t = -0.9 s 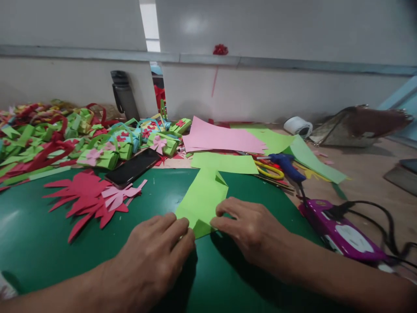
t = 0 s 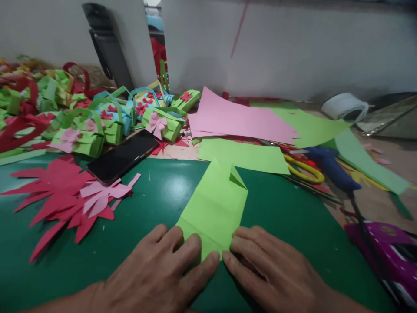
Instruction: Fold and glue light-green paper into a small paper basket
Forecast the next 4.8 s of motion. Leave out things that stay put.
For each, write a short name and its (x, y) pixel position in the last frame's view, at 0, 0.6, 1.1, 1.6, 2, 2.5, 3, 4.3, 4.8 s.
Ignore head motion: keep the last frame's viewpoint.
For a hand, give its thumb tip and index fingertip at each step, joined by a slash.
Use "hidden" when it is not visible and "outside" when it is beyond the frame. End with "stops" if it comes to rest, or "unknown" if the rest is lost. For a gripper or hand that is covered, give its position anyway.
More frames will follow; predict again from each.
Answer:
creased light-green paper sheet: (212, 210) (211, 214) (211, 215) (210, 208) (213, 202) (215, 202) (218, 204) (212, 199) (209, 193)
left hand: (204, 304)/(217, 258) (198, 298)/(194, 284) (191, 296)/(199, 293) outside/(221, 258) outside/(220, 278) outside/(212, 289) outside/(212, 285) (210, 298)/(206, 291) outside/(223, 278)
right hand: (247, 265)/(226, 260) (247, 269)/(225, 263) (250, 271)/(229, 268) (251, 279)/(227, 266) (245, 262)/(238, 264) (241, 286)/(232, 272) (243, 284)/(228, 261) (266, 264)/(250, 256) (251, 247)/(238, 237)

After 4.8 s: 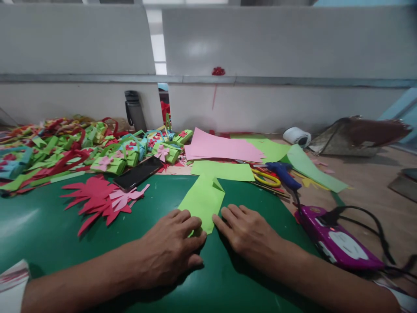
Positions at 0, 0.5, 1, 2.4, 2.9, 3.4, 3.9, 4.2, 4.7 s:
creased light-green paper sheet: (201, 203) (199, 206) (209, 209) (202, 208) (202, 209) (203, 206) (203, 205) (207, 201) (207, 200)
left hand: (205, 263)/(205, 245) (192, 247)/(188, 237) (191, 231)/(190, 229) (182, 226)/(180, 235) (179, 224)/(179, 235) (179, 228)/(181, 232) (185, 197)/(189, 186) (194, 189)/(201, 183) (198, 186)/(205, 179)
right hand: (225, 226)/(217, 222) (224, 214)/(213, 214) (213, 225)/(212, 233) (231, 223)/(232, 228) (230, 228)/(230, 229) (236, 223)/(231, 232) (219, 227)/(225, 230) (227, 234)/(220, 231) (227, 235)/(221, 234)

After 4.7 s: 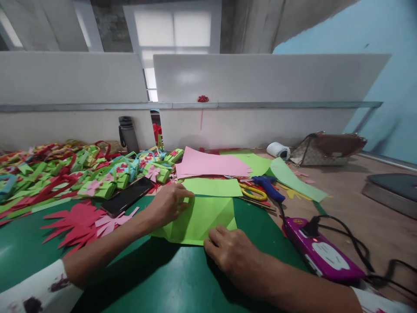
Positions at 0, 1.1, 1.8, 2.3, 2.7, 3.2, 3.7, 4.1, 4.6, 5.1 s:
creased light-green paper sheet: (196, 219) (200, 234) (194, 262) (196, 263) (203, 256) (197, 251) (192, 249) (189, 245) (188, 248) (189, 252)
left hand: (187, 205)/(194, 198) (185, 265)/(188, 273) outside outside (201, 312)/(212, 254) (193, 305)/(205, 265) (155, 223)/(154, 216) (155, 228)/(150, 219) (163, 239)/(165, 220) (159, 229)/(157, 228)
right hand: (217, 256)/(211, 255) (228, 232)/(219, 236) (210, 239)/(208, 236) (210, 240)/(210, 241) (208, 244)/(207, 242) (213, 245)/(209, 241) (215, 237)/(210, 239) (208, 237)/(197, 238) (188, 255)/(175, 249) (182, 262)/(170, 254)

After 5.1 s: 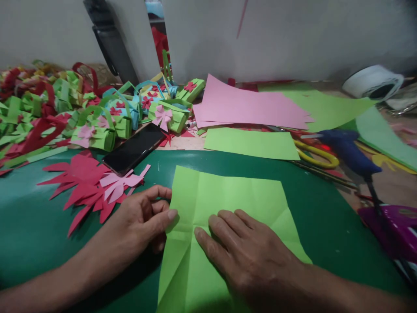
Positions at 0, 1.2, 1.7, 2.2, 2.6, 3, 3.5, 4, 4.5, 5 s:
creased light-green paper sheet: (227, 240) (232, 241) (235, 237) (236, 232) (234, 231) (233, 235) (238, 240) (233, 239) (233, 236) (231, 236)
right hand: (216, 247)/(198, 231) (212, 237)/(202, 234) (214, 244)/(211, 247) (227, 237)/(220, 244) (242, 230)/(225, 236) (232, 207)/(216, 197) (217, 213)/(207, 198) (211, 209)/(204, 196) (210, 221)/(199, 185) (213, 219)/(199, 202)

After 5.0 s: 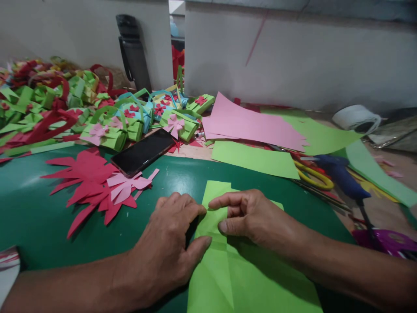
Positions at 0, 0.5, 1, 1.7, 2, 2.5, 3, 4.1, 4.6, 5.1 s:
creased light-green paper sheet: (240, 249) (240, 248) (239, 249) (239, 248) (239, 248) (239, 246) (238, 248) (240, 244) (242, 242) (265, 242)
left hand: (205, 234)/(207, 221) (200, 230)/(206, 218) (203, 233)/(205, 219) (206, 221)/(205, 216) (206, 220)/(205, 217) (207, 220)/(205, 218) (204, 217)/(205, 218) (207, 208)/(204, 220) (214, 228)/(212, 230) (221, 241)/(222, 238)
right hand: (221, 230)/(206, 211) (216, 225)/(209, 210) (219, 222)/(212, 206) (220, 208)/(212, 202) (220, 208)/(210, 201) (224, 198)/(212, 181) (220, 206)/(208, 198) (225, 202)/(207, 199) (229, 235)/(217, 218) (249, 236)/(238, 225)

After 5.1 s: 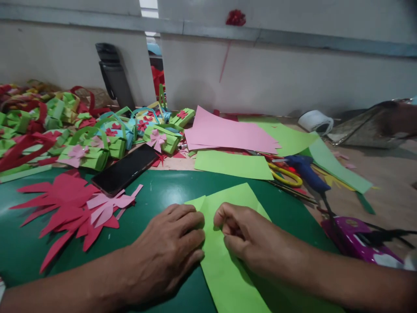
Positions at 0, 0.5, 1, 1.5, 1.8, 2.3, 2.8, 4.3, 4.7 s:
creased light-green paper sheet: (242, 243) (251, 242) (250, 240) (250, 238) (248, 236) (249, 234) (247, 235) (247, 238) (247, 239)
left hand: (203, 249)/(206, 245) (202, 274)/(212, 235) unknown
right hand: (230, 239)/(218, 230) (236, 253)/(232, 246) (235, 244)/(234, 243) (236, 240)/(222, 230) (234, 235)/(219, 221) (236, 243)/(218, 227) (234, 243)/(215, 227) (238, 244)/(218, 231) (239, 243)/(218, 232)

